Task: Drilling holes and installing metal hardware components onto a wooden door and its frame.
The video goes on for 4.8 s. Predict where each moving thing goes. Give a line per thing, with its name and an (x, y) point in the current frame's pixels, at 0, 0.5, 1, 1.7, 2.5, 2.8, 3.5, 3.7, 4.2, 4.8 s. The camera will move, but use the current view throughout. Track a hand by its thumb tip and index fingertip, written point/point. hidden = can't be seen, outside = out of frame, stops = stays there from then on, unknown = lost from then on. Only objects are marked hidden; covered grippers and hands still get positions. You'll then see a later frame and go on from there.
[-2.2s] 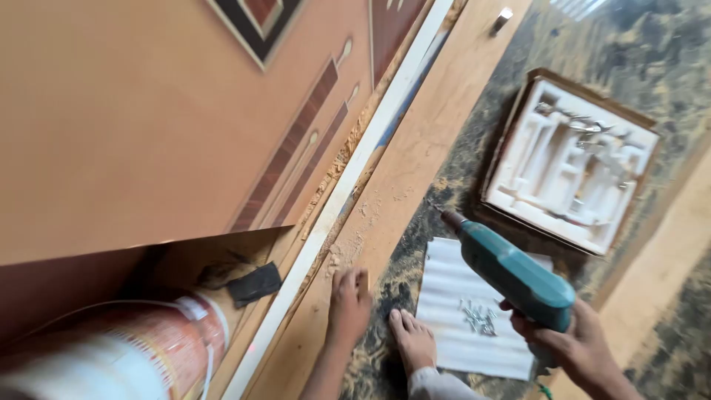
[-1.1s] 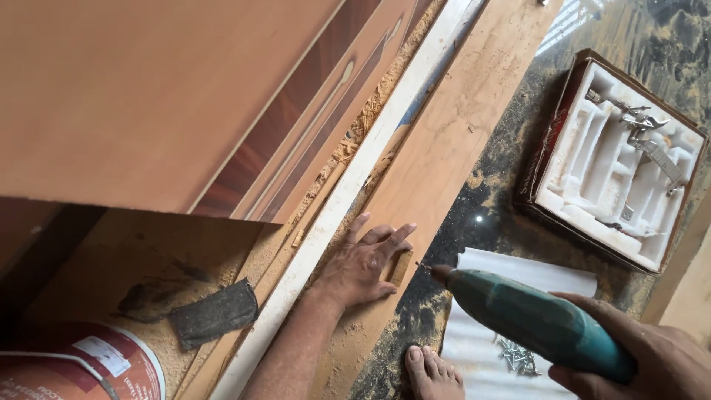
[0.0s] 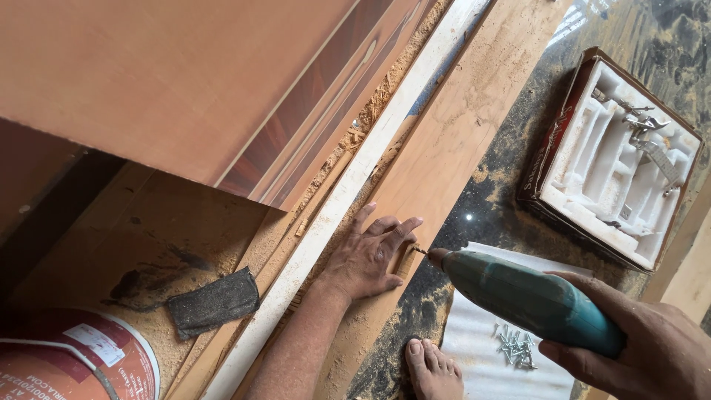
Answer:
teal electric drill: (524, 298) (528, 296) (526, 295) (514, 289) (550, 309) (477, 363) (578, 345) (562, 339) (561, 346) (478, 288)
small wooden block: (403, 261) (410, 256) (411, 256) (413, 262) (435, 230) stops
left hand: (399, 287)/(419, 218) (402, 285)/(423, 215) (405, 288)/(425, 214) (405, 287)/(428, 218) (650, 367)/(590, 266) outside/(521, 329) (595, 395)/(546, 288) (662, 379)/(583, 309) (625, 344)/(568, 300) (577, 302)/(569, 319)
right hand: (543, 351)/(551, 277) (545, 352)/(559, 283) (540, 349)/(555, 278) (520, 337)/(542, 278) (540, 351)/(538, 291) (544, 359)/(540, 280) outside/(575, 324) (556, 387)/(553, 314) (626, 390)/(613, 320) (529, 294)/(538, 300)

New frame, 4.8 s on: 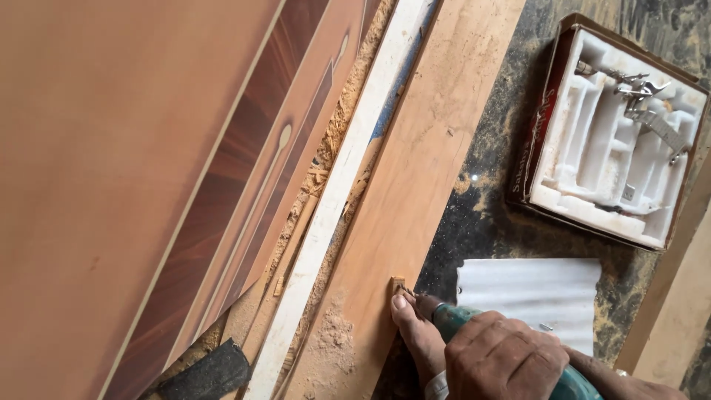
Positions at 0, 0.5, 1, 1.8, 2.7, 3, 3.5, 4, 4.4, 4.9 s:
teal electric drill: (458, 322) (457, 314) (462, 315) (554, 309) (583, 283) (585, 280) (586, 282) (588, 280) (583, 276) (596, 283)
left hand: (554, 339)/(550, 355) (567, 338)/(549, 350) (579, 343)/(562, 344) outside/(559, 282) (641, 363)/(581, 270) (640, 357)/(585, 268) (625, 358)/(587, 264) (627, 357)/(591, 262) (623, 350)/(586, 259) (684, 388)/(606, 278)
right hand: (512, 321)/(522, 326) (515, 314)/(530, 324) (504, 307)/(534, 320) (554, 371)/(555, 310) (568, 352)/(573, 315) (568, 348)/(572, 312) (569, 353)/(577, 319) (571, 350)/(580, 311) (564, 346)/(575, 318) (561, 348)/(573, 330)

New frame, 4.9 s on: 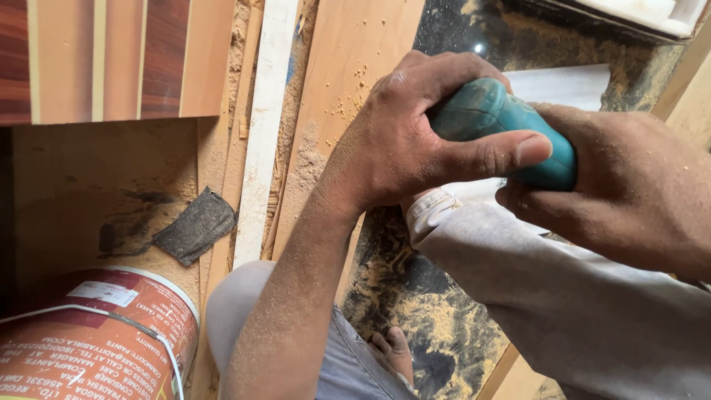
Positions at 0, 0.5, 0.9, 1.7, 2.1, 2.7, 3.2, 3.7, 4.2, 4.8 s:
teal electric drill: (491, 116) (483, 111) (485, 114) (595, 43) (535, 124) (546, 134) (541, 133) (550, 128) (541, 114) (535, 108)
small wooden block: hidden hidden hidden (346, 133) (372, 155) (371, 140) (369, 107) (369, 107) (369, 107) hidden
left hand: (542, 174)/(501, 105) (508, 164)/(487, 95) (520, 171)/(493, 100) (345, 157)/(334, 147) (378, 163)/(363, 170) (466, 154)/(520, 57) (529, 214)/(553, 101) (539, 203)/(564, 111) (533, 183)/(558, 103) (523, 173)/(548, 95)
right hand: (500, 200)/(514, 177) (498, 188)/(509, 164) (501, 195)/(520, 165) (634, 146)/(625, 120) (615, 196)/(581, 145) (584, 211)/(559, 156) (574, 215)/(562, 153) (565, 216)/(575, 164) (556, 208)/(571, 163) (560, 209)/(575, 166)

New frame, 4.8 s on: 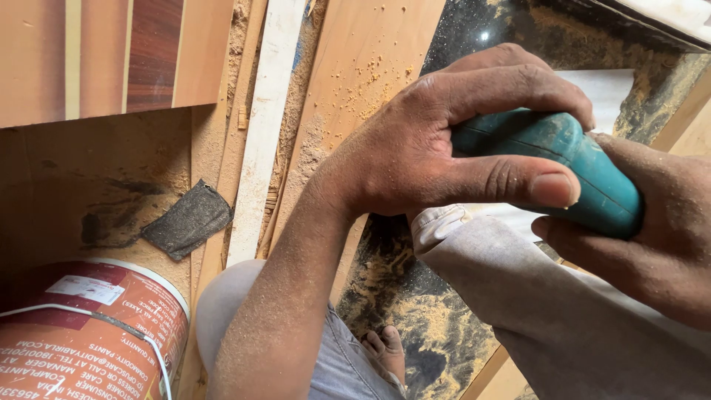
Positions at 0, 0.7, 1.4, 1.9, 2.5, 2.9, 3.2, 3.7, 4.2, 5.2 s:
teal electric drill: (539, 142) (537, 141) (665, 136) (625, 166) (521, 256) (516, 253) (505, 250) (504, 274) (568, 269) (502, 266)
small wooden block: hidden hidden hidden (352, 132) (357, 177) (360, 178) (364, 175) (370, 182) (350, 180) (356, 188)
left hand: (529, 213)/(561, 137) (541, 208)/(562, 135) (417, 90)/(400, 96) (371, 153)/(350, 143) (376, 184)/(372, 186) (376, 184)/(368, 194) (379, 187)/(370, 184) (372, 188)/(368, 184) (348, 182)/(354, 169) (343, 188)/(366, 187)
right hand: (541, 241)/(560, 201) (545, 235)/(559, 197) (413, 161)/(413, 153) (663, 255)/(650, 208) (594, 258)/(569, 232) (580, 307)/(557, 225) (562, 309)/(538, 213) (580, 309)/(554, 253) (426, 230)/(437, 221) (564, 301)/(545, 239)

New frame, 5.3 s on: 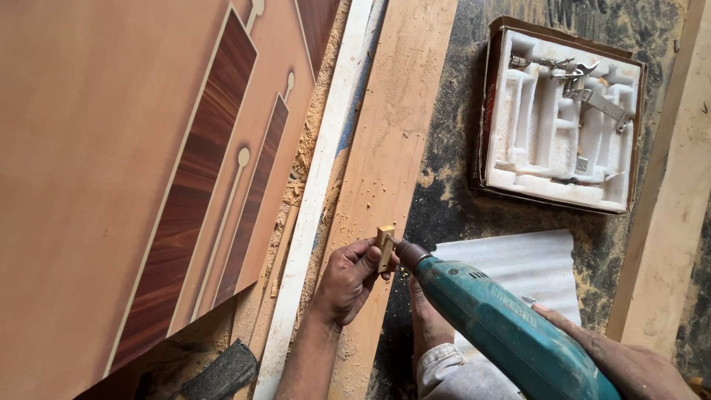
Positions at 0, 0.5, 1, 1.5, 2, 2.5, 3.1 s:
teal electric drill: (509, 331) (527, 338) (527, 344) (513, 352) (515, 344) (531, 346) outside
small wooden block: (384, 248) (367, 236) (365, 243) (374, 254) (383, 256) (396, 261) (355, 247)
left hand: (375, 247)/(395, 245) (367, 236)/(382, 237) (367, 248)/(368, 230) (375, 259)/(381, 244) (381, 259)/(385, 241) (393, 267)/(397, 248) (352, 251)/(350, 210)
right hand: (565, 382)/(551, 308) (605, 381)/(572, 328) (613, 394)/(574, 337) (610, 383)/(577, 343) (605, 380)/(573, 337) (322, 259)/(329, 248) (430, 261)/(417, 260)

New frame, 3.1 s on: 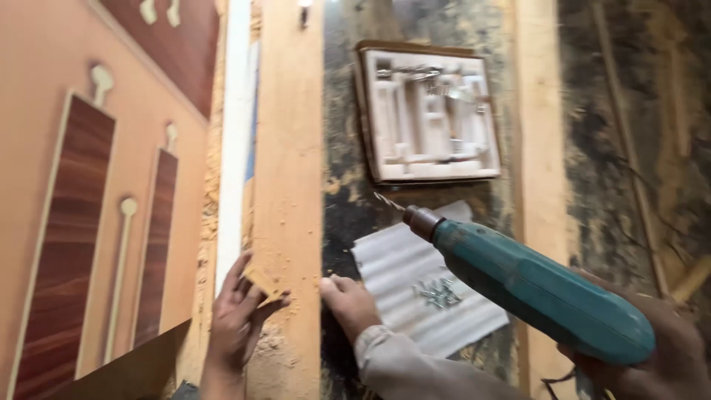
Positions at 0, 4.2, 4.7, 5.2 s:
teal electric drill: (533, 289) hidden outside outside

